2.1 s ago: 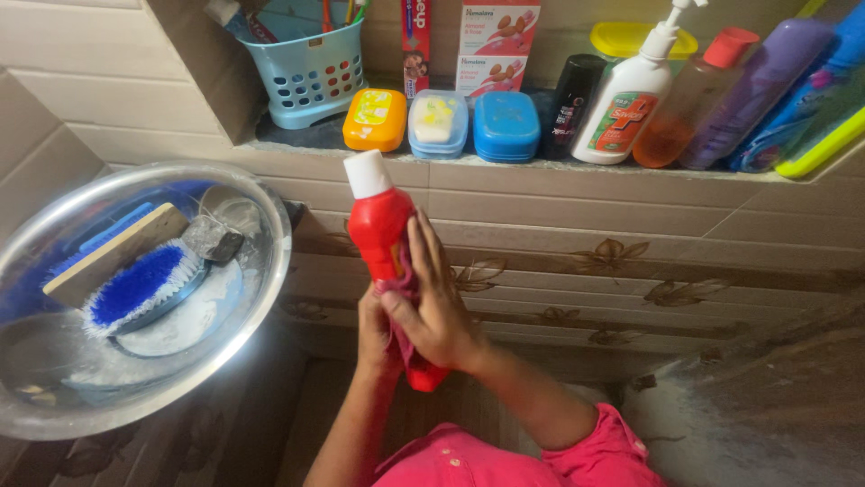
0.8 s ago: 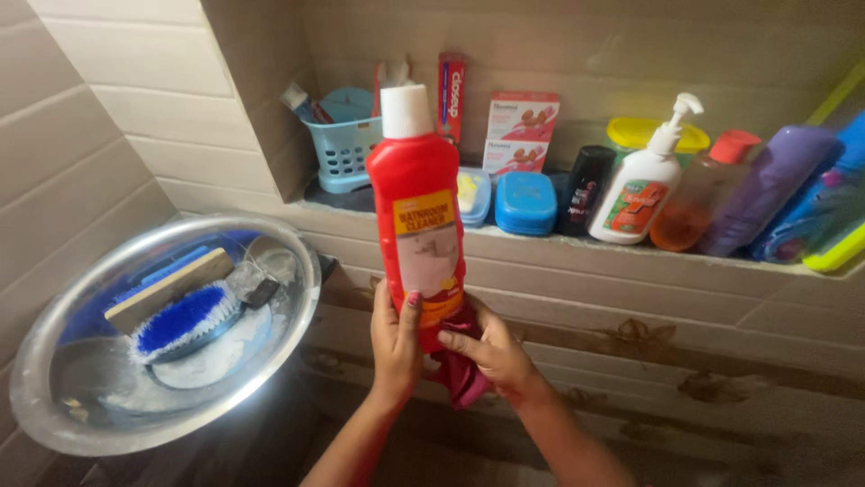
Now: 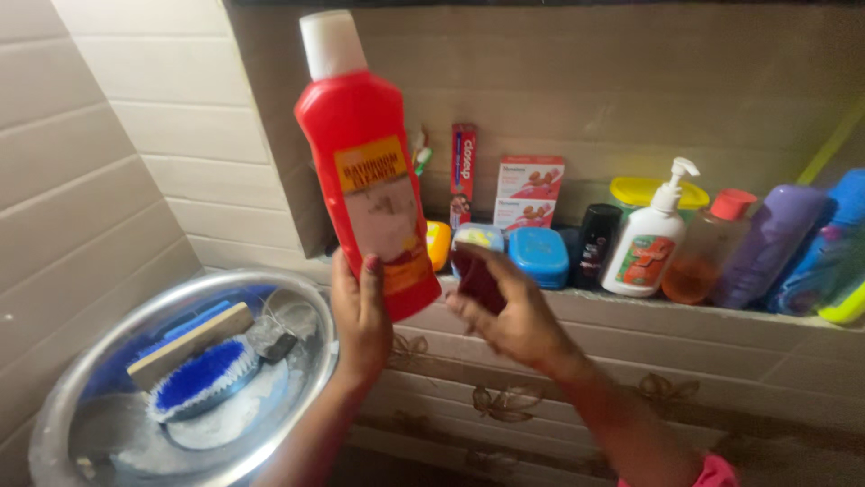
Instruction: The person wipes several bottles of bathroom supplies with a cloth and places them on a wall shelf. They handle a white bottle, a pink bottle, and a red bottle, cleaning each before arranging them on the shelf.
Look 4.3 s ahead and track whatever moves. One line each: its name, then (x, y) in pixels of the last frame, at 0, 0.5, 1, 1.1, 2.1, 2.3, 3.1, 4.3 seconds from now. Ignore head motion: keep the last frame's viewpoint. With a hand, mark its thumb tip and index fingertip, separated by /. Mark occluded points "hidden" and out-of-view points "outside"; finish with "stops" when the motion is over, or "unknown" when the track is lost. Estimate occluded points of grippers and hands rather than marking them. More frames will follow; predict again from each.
red bathroom cleaner bottle: (369, 183) (261, 62) (298, 60) (316, 44) outside outside outside outside
dark red cloth: (477, 281) (405, 190) (418, 201) (434, 190) outside outside outside outside
left hand: (369, 259)/(374, 238) (273, 144)/(280, 123) (298, 141)/(306, 119) (312, 119)/(320, 100) outside outside outside outside
right hand: (459, 302)/(460, 255) (379, 181)/(379, 170) (391, 197)/(393, 180) (407, 183)/(408, 157) outside outside outside outside

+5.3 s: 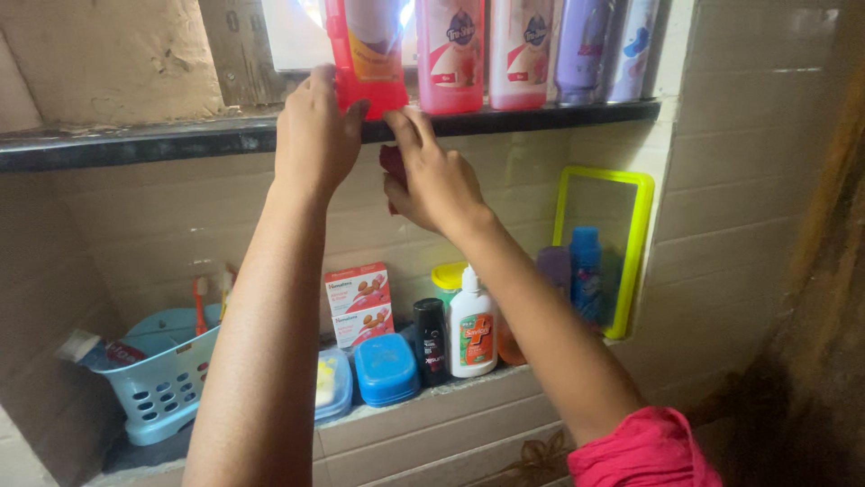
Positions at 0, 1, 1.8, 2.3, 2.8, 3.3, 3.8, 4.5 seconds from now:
red bathroom cleaner bottle: (368, 34) (395, 64) (415, 85) outside stops
left hand: (363, 103)/(334, 72) (373, 95)/(334, 78) (354, 102)/(322, 99) (352, 111)/(332, 103) (387, 171)/(346, 102) (383, 177)/(342, 106) (374, 199)/(339, 108) (368, 203)/(336, 102)

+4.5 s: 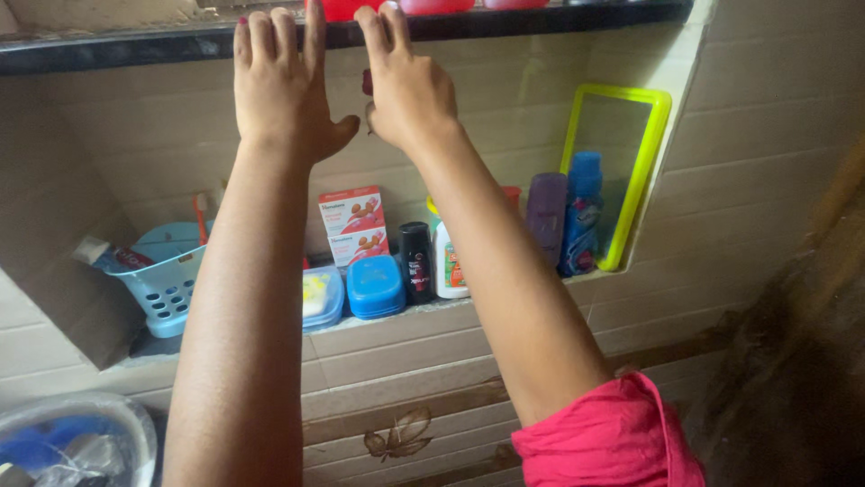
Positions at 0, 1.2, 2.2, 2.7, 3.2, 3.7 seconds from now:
dark red cloth: (368, 85) (372, 84) (375, 93) (379, 104) (385, 117) (368, 152)
left hand: (351, 120)/outside (353, 117)/outside (351, 131)/outside (356, 149)/(304, 11) (323, 179)/(301, 42) (288, 214)/(281, 103)
right hand: (382, 109)/(366, 16) (388, 110)/(371, 4) (389, 122)/(376, 15) (389, 137)/(382, 16) (406, 141)/(387, 15) (386, 173)/(377, 61)

